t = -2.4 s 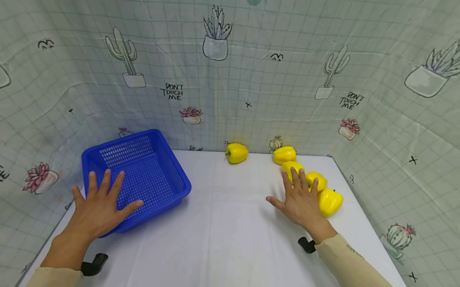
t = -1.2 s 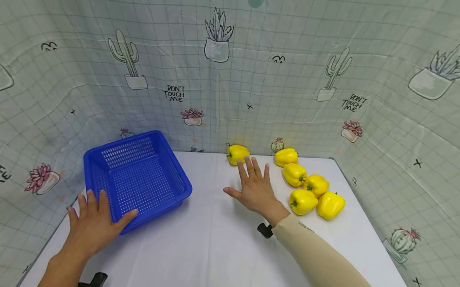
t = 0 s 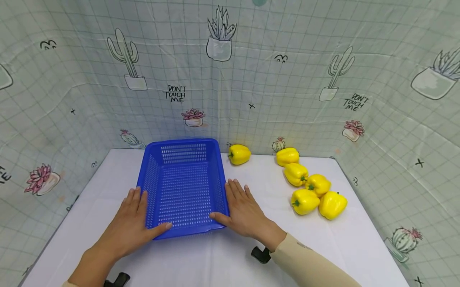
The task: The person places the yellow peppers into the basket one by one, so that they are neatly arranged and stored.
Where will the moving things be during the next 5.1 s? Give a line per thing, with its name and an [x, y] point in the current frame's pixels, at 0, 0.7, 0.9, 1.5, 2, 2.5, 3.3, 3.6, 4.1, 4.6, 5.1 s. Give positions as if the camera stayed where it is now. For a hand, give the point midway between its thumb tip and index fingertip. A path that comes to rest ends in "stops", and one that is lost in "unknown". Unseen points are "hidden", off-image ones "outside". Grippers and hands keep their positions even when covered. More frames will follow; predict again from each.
blue plastic basket: [183, 188] [205, 190] [212, 191] [209, 192] [202, 192] stops
yellow bell pepper: [239, 155] [239, 155] [239, 155] [239, 155] [239, 155] [239, 155] [239, 155] [239, 155] [244, 151] [240, 144] [252, 159]
left hand: [160, 207] [181, 206] [186, 206] [182, 209] [174, 208] [170, 188] unknown
right hand: [221, 196] [238, 205] [243, 206] [243, 207] [236, 208] unknown

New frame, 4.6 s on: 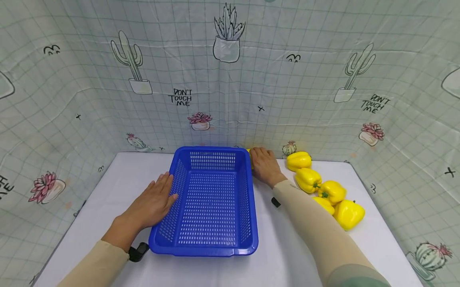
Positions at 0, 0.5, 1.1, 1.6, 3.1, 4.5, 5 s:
yellow bell pepper: [249, 151] [262, 169] [265, 169] [265, 169] [267, 175] [270, 185] [267, 192]
right hand: [251, 160] [266, 170] [268, 168] [268, 161] [269, 174] [277, 192] [279, 203]

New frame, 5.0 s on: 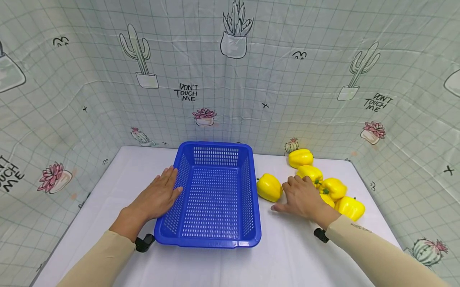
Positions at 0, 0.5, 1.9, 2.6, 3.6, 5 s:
yellow bell pepper: [270, 187] [270, 187] [275, 179] [269, 162] [204, 162] [203, 172]
right hand: [281, 199] [273, 185] [276, 178] [271, 162] [208, 162] [207, 172]

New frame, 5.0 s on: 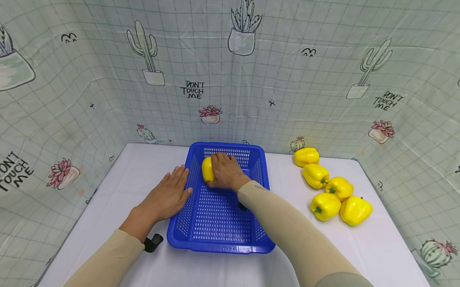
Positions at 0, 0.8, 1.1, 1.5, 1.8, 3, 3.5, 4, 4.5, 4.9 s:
yellow bell pepper: [326, 206] [326, 206] [326, 206] [326, 206] [326, 206] [329, 209] [318, 197] [318, 199] stops
right hand: [212, 170] [214, 164] [223, 162] [250, 161] [277, 160] [324, 201] [315, 195] [315, 197] [312, 195] [311, 195]

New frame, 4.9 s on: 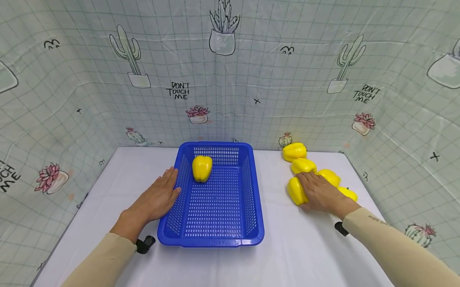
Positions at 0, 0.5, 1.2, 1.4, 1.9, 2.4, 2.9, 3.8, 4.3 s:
yellow bell pepper: [298, 191] [295, 184] [286, 173] [282, 166] [238, 145] [218, 155] [222, 161] [222, 169] [222, 170]
right hand: [298, 189] [295, 184] [289, 174] [284, 166] [242, 145] [221, 154] [225, 161] [225, 169] [225, 171]

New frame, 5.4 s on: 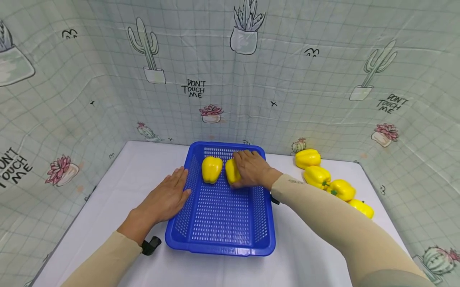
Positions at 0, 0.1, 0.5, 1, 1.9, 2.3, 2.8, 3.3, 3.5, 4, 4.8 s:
yellow bell pepper: [362, 210] [362, 210] [362, 210] [362, 210] [362, 210] [358, 216] [357, 215] [357, 215] [356, 215] [354, 216] [340, 215]
right hand: [235, 170] [236, 168] [248, 162] [283, 164] [347, 193] [351, 206] [352, 211] [352, 212] [351, 213] [354, 216] [337, 215]

